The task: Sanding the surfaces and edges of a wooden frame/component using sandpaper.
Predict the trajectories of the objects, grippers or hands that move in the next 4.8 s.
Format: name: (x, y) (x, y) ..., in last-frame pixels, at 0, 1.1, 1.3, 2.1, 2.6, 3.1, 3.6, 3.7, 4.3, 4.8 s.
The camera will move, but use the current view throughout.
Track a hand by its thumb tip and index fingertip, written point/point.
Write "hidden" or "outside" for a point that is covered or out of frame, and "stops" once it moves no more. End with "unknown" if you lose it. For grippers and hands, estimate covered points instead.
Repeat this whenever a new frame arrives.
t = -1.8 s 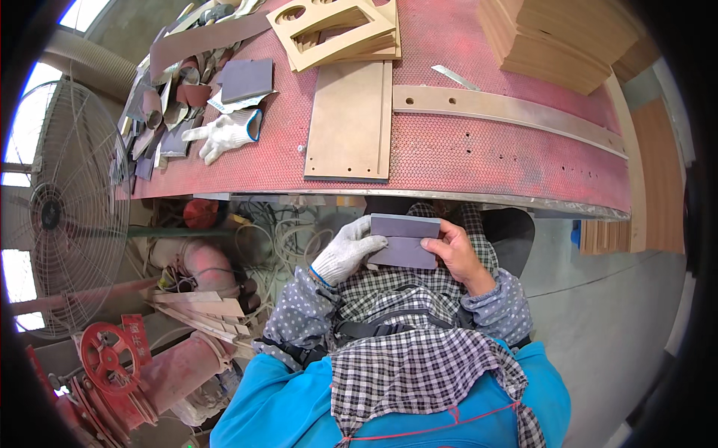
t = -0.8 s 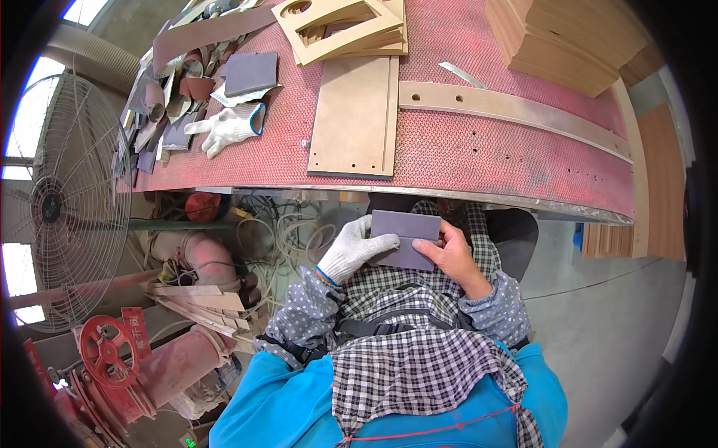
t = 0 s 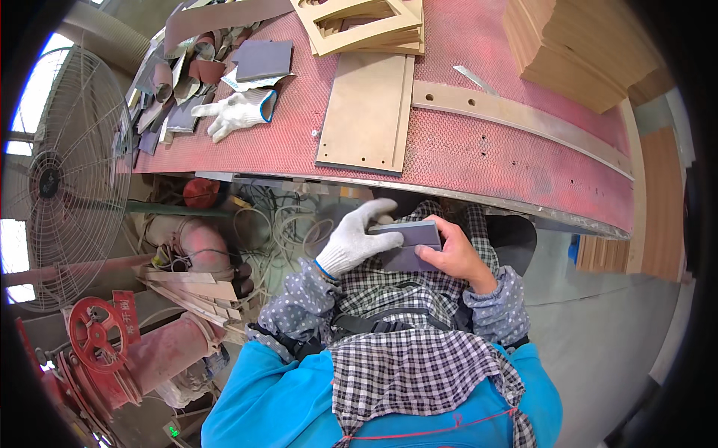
purple-gray sanding sponge: (406, 243) (413, 245) (416, 248) (383, 225) (367, 224) (379, 221) (387, 227) (389, 227) (391, 228) (386, 235)
thin metal blade: (475, 80) (475, 80) (475, 80) (475, 80) (481, 77) (476, 59) (414, 227) (413, 229) (406, 236) (403, 237)
left hand: (398, 237)/(391, 215) (396, 243)/(405, 226) (394, 238)/(404, 226) (373, 219)/(379, 203) (354, 217)/(363, 201) (373, 239)/(373, 201) (389, 246)/(383, 207) (388, 246)/(383, 213) (389, 245)/(390, 229) (381, 256)/(382, 240)
right hand: (418, 248)/(417, 232) (427, 252)/(421, 230) (430, 249)/(421, 233) (442, 209)/(440, 186) (494, 87)/(503, 86) (488, 80)/(490, 79) (430, 233)/(436, 230) (428, 236)/(435, 232) (417, 239)/(426, 236) (415, 242)/(423, 238)

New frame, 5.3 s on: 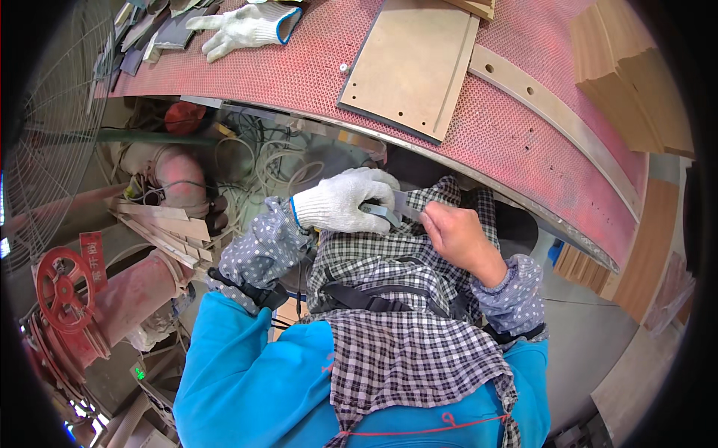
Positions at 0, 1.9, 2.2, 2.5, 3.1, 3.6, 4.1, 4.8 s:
purple-gray sanding sponge: (389, 209) (371, 208) (368, 206) (376, 205) (382, 204) (380, 216) (373, 212) (352, 205)
thin metal blade: (412, 213) (400, 217) (395, 216) (407, 216) (401, 217) (397, 218) (394, 224) (416, 212)
left hand: (382, 232)/(385, 215) (385, 203)/(381, 197) (379, 203)/(374, 197) (372, 225)/(367, 210) (374, 222)/(375, 211) (386, 207)/(387, 204) (381, 200)/(383, 198) (347, 178)/(363, 182)
right hand: (422, 219)/(433, 221) (401, 227)/(407, 227) (403, 226)/(412, 227) (415, 225)/(426, 226) (392, 221)/(401, 221) (394, 229)/(400, 229) (396, 227)/(404, 234) (423, 219)/(427, 230)

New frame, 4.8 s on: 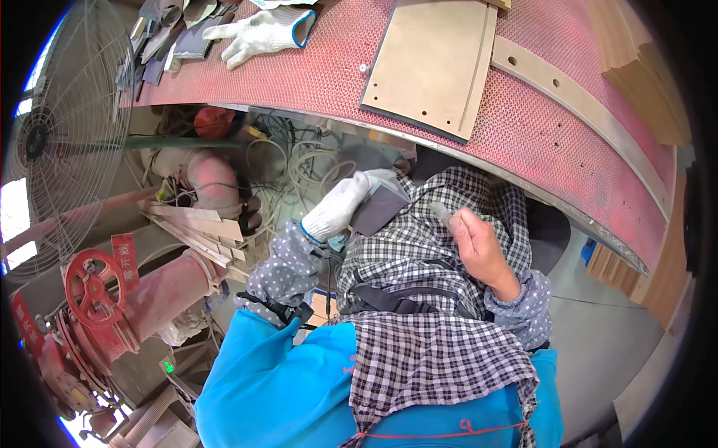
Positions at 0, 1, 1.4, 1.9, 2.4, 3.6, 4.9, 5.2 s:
purple-gray sanding sponge: (380, 207) (458, 107) (449, 106) (453, 102) (449, 101) (457, 97) (464, 108) (471, 95)
thin metal blade: (443, 214) (497, 114) (451, 86) (445, 90) hidden hidden (474, 113) (491, 104)
left hand: (374, 180)/(391, 183) (432, 105)/(420, 71) (442, 102)/(428, 94) (443, 98)/(423, 96) (431, 97)/(428, 96) (437, 104)/(437, 96) (442, 115)/(429, 99) (440, 103)/(445, 86)
right hand: (451, 220)/(455, 232) (499, 136)/(505, 143) (460, 104)/(470, 110) (457, 109)/(463, 113) (456, 112)/(457, 109) (457, 119)/(457, 114) (476, 131)/(486, 130) (492, 132)/(504, 135)

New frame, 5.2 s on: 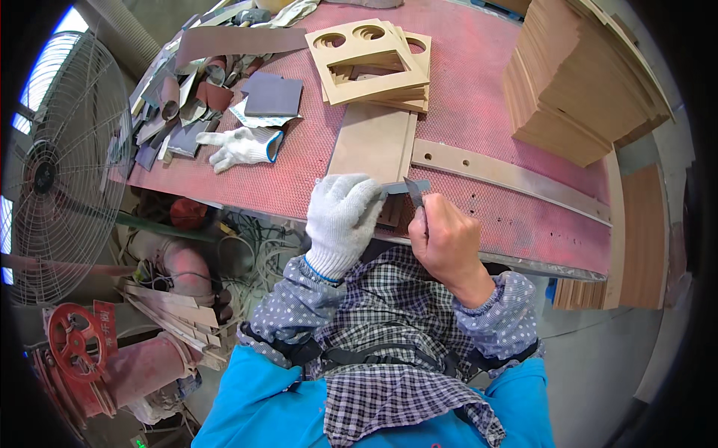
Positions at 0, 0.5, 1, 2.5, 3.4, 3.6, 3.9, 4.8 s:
purple-gray sanding sponge: (398, 190) (404, 186) (405, 183) (394, 173) (394, 176) (395, 171) stops
right hand: (416, 214)/(426, 214) (415, 221)/(422, 226) (419, 218)/(421, 215) (402, 205)/(404, 199) (410, 214)/(412, 209) (403, 205)/(404, 199) stops

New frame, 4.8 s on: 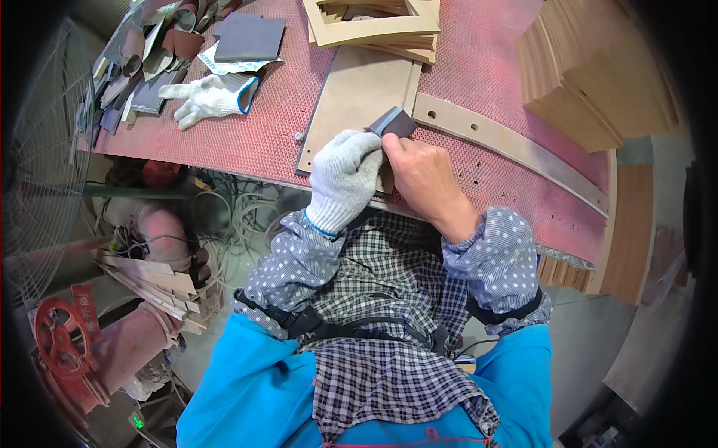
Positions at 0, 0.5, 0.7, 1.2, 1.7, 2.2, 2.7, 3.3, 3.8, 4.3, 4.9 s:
purple-gray sanding sponge: (390, 125) (389, 135) (391, 135) (379, 140) (367, 137) (369, 136) (364, 137) (364, 135) (374, 132) (376, 139) (370, 138)
thin metal blade: hidden (393, 158) (392, 157) (410, 160) (409, 145) (382, 132) (367, 124) (358, 125) (374, 140) (390, 156) (402, 153)
left hand: (377, 153)/(378, 144) (376, 157)/(377, 148) (378, 156)/(378, 149) (357, 134)/(356, 130) (351, 126)/(348, 122) (354, 125)/(345, 119) (345, 121)/(341, 119) stops
right hand: (394, 162)/(395, 155) (401, 175)/(403, 171) (406, 181)/(408, 177) (422, 185)/(426, 186) (415, 163)/(426, 162) (389, 138)/(401, 137) (386, 130)/(389, 131) (376, 130)/(382, 131) (388, 152)/(391, 150) (405, 181)/(406, 178) (412, 163)/(422, 166)

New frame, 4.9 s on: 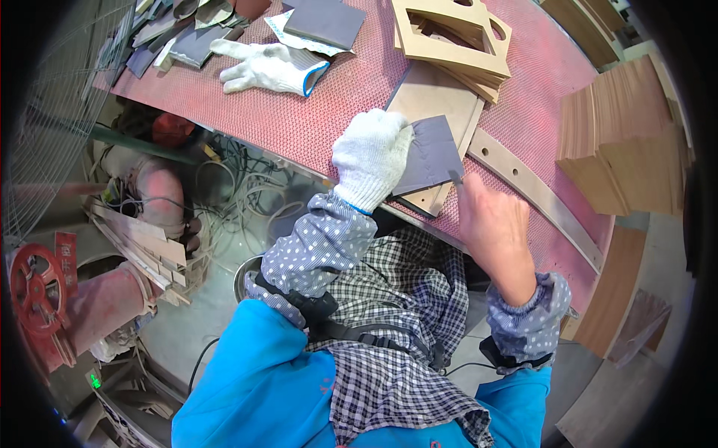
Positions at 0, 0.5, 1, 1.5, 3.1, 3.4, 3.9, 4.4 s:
purple-gray sanding sponge: (426, 155) (421, 155) (422, 153) (426, 156) (434, 194) (419, 214) (421, 223) (434, 171)
thin metal blade: (455, 178) (425, 136) (421, 133) (434, 161) hidden (493, 190) hidden hidden
left hand: (407, 132)/(403, 129) (405, 132)/(401, 129) (406, 133)/(403, 129) (405, 131)/(399, 129) (418, 161)/(419, 151) (409, 173)/(423, 161) (375, 151)/(411, 175) (417, 170)/(410, 122)
right hand: (462, 190)/(470, 195) (433, 145)/(445, 150) (429, 144)/(439, 147) (444, 176)/(452, 181) (457, 182)/(444, 169) (450, 195)/(427, 184) (449, 240)/(448, 223) (458, 170)/(452, 152)

